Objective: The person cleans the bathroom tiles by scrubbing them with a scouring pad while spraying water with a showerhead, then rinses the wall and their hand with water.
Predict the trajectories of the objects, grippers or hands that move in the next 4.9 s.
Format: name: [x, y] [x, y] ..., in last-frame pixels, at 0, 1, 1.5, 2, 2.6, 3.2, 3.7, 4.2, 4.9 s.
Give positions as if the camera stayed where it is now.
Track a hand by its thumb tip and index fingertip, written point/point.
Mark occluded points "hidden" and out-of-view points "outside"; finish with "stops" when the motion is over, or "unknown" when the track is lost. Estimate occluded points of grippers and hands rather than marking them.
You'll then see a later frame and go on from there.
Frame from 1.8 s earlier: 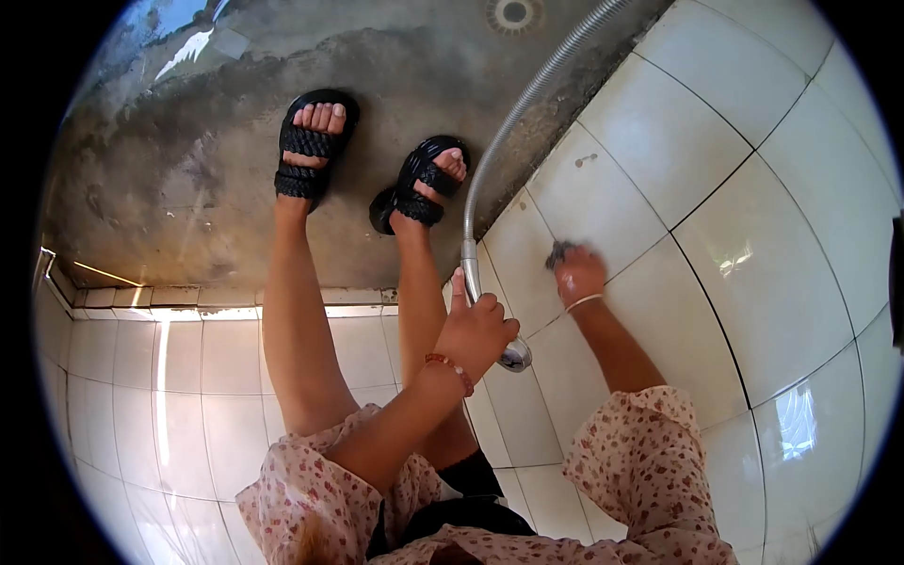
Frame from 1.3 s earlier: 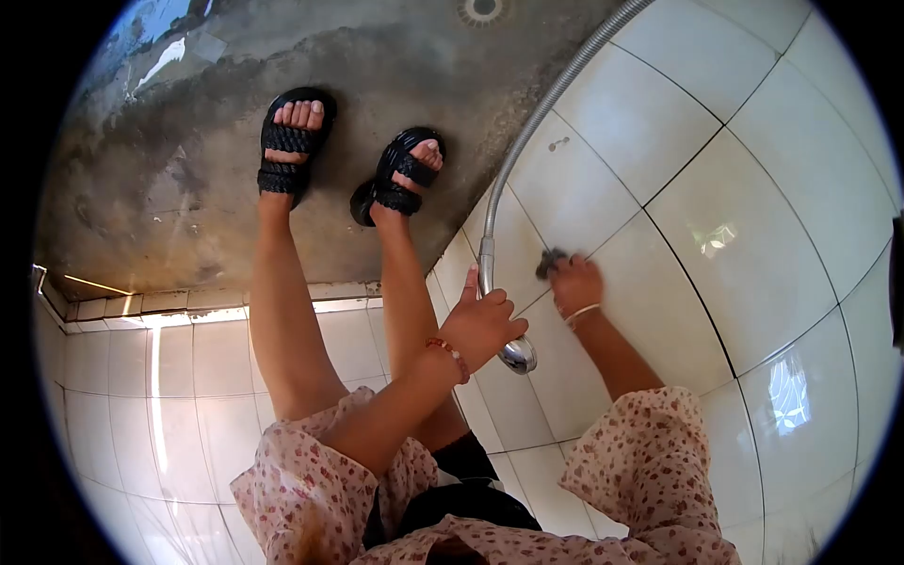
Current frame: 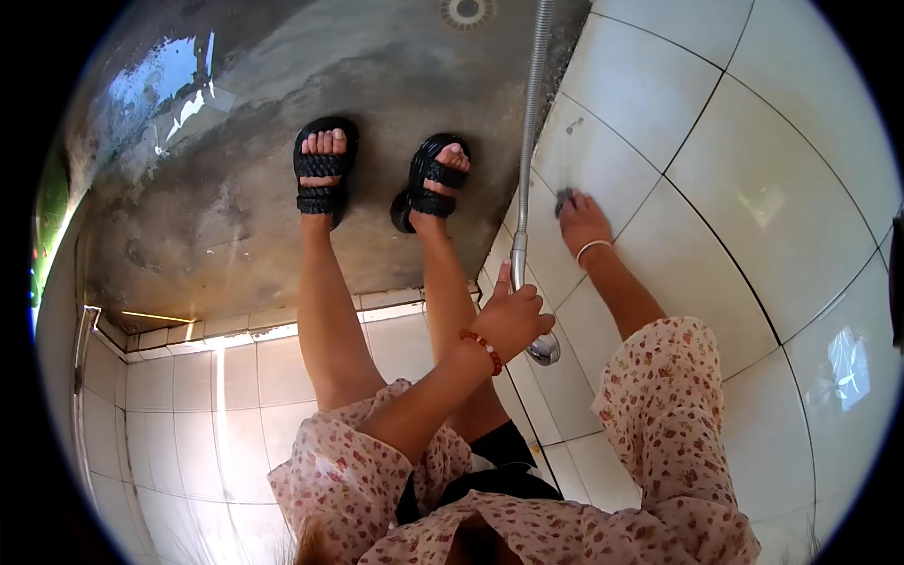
chrome handheld showerhead: [541, 343] [588, 376] [621, 424] [638, 415] [606, 395] [626, 396] [666, 406] [682, 380] [787, 322]
gray scouring pad: [565, 201] [712, 224] [671, 323] [636, 351] [807, 176] [714, 252] [725, 218] [698, 228] [773, 129]
left hand: [525, 326]/[532, 326] [556, 377]/[590, 361] [597, 423]/[627, 412] [612, 421]/[640, 408] [578, 391]/[610, 379] [589, 396]/[622, 380] [637, 404]/[669, 392] [645, 384]/[681, 364] [749, 326]/[799, 281]
right hand: [567, 224]/[570, 208] [709, 252]/[709, 233] [669, 332]/[672, 316] [636, 357]/[638, 343] [792, 197]/[796, 186] [719, 254]/[718, 256] [731, 216]/[733, 217] [713, 221]/[711, 214] [784, 144]/[778, 117]

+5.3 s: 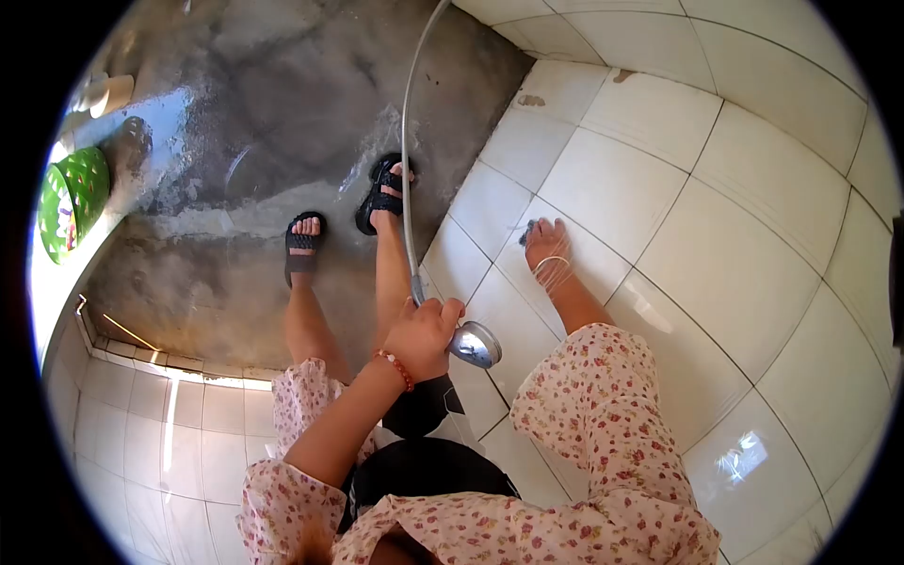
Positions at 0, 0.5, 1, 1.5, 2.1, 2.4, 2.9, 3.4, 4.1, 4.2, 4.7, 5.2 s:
chrome handheld showerhead: [469, 342] [491, 317] [489, 318] [511, 305] [555, 250] [515, 258] [589, 287] [569, 230] [528, 380] [516, 404] [537, 418] [723, 301]
gray scouring pad: [530, 233] [560, 229] [544, 238] [583, 276] [636, 88] [565, 176] [607, 225] [490, 374] [422, 414] [414, 428] [394, 431] [429, 379]
left hand: [442, 338]/[456, 310] [452, 316]/[469, 286] [458, 309]/[476, 279] [474, 305]/[493, 273] [514, 255]/[527, 219] [477, 266]/[491, 226] [566, 299]/[589, 253] [556, 240]/[580, 212] [517, 384]/[535, 367] [505, 405]/[524, 390] [531, 430]/[545, 407] [706, 331]/[716, 297]
right hand: [535, 235]/[539, 224] [571, 247]/[569, 247] [559, 245]/[557, 244] [598, 287]/[595, 285] [631, 109]/[631, 95] [584, 185]/[574, 172] [606, 242]/[607, 231] [491, 378]/[491, 375] [427, 420]/[422, 413] [418, 433]/[414, 426] [397, 431]/[394, 426] [429, 385]/[426, 376]

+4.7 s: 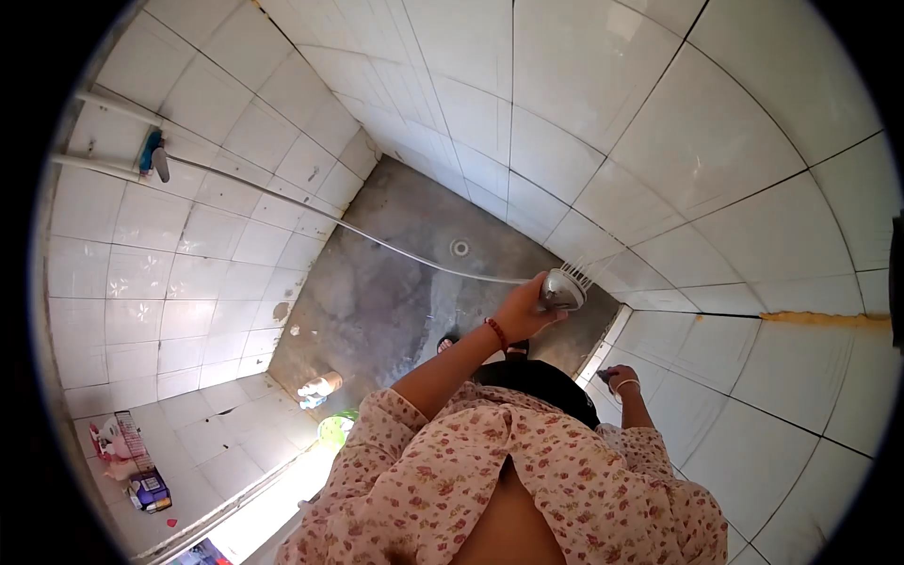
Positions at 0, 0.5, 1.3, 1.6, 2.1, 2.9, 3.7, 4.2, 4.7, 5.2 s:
chrome handheld showerhead: [558, 291] [294, 209] [213, 411] [233, 447] [226, 469] [173, 428] [216, 393] [208, 362] [232, 348] [242, 314]
gray scouring pad: [605, 374] [571, 317] hidden hidden hidden hidden hidden hidden hidden hidden
left hand: [561, 307]/[556, 273] [317, 217]/[301, 207] [212, 397]/[216, 402] [229, 430]/[234, 436] [222, 454]/[227, 456] [171, 413]/[173, 415] [220, 387]/[219, 387] [215, 360]/[209, 354] [239, 351]/[233, 344] [249, 321]/[245, 311]
right hand: [606, 372]/[604, 370] [574, 321]/[569, 317] [472, 260]/[469, 260] [385, 224]/[383, 225] [326, 212]/[326, 218] [332, 225]/[331, 225] [235, 274]/[235, 269] [207, 339]/[212, 336] [216, 314]/[225, 322] [234, 277]/[239, 292]

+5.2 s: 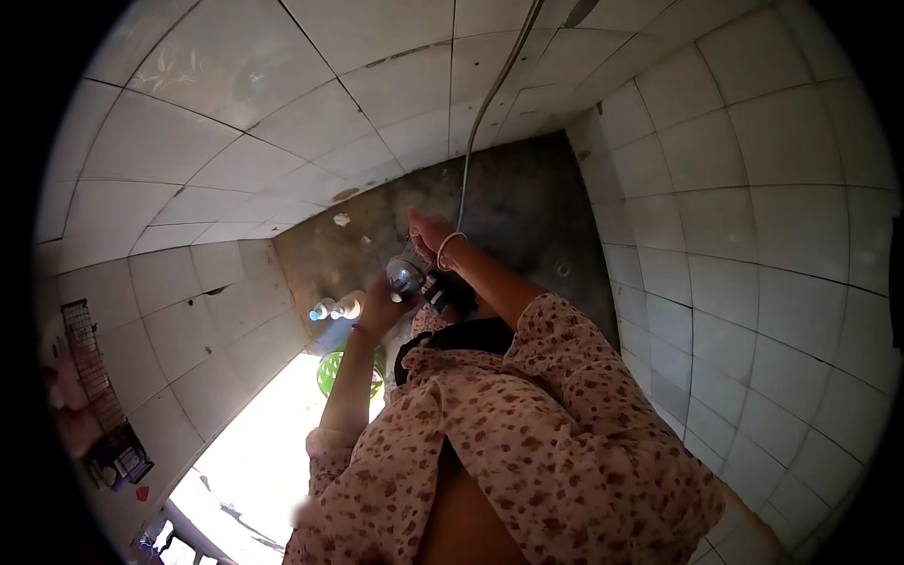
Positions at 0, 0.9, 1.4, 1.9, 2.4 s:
chrome handheld showerhead: [404, 277] [400, 270] [384, 251] [377, 235] [374, 231]
left hand: [418, 299]/[409, 274] [413, 290]/[404, 268] [406, 268]/[391, 259] [394, 254]/[384, 245] [390, 251]/[380, 238]
right hand: [412, 210]/[412, 239] [648, 253]/[638, 248] [573, 357]/[571, 358] [541, 383]/[531, 395] [593, 364]/[574, 375]

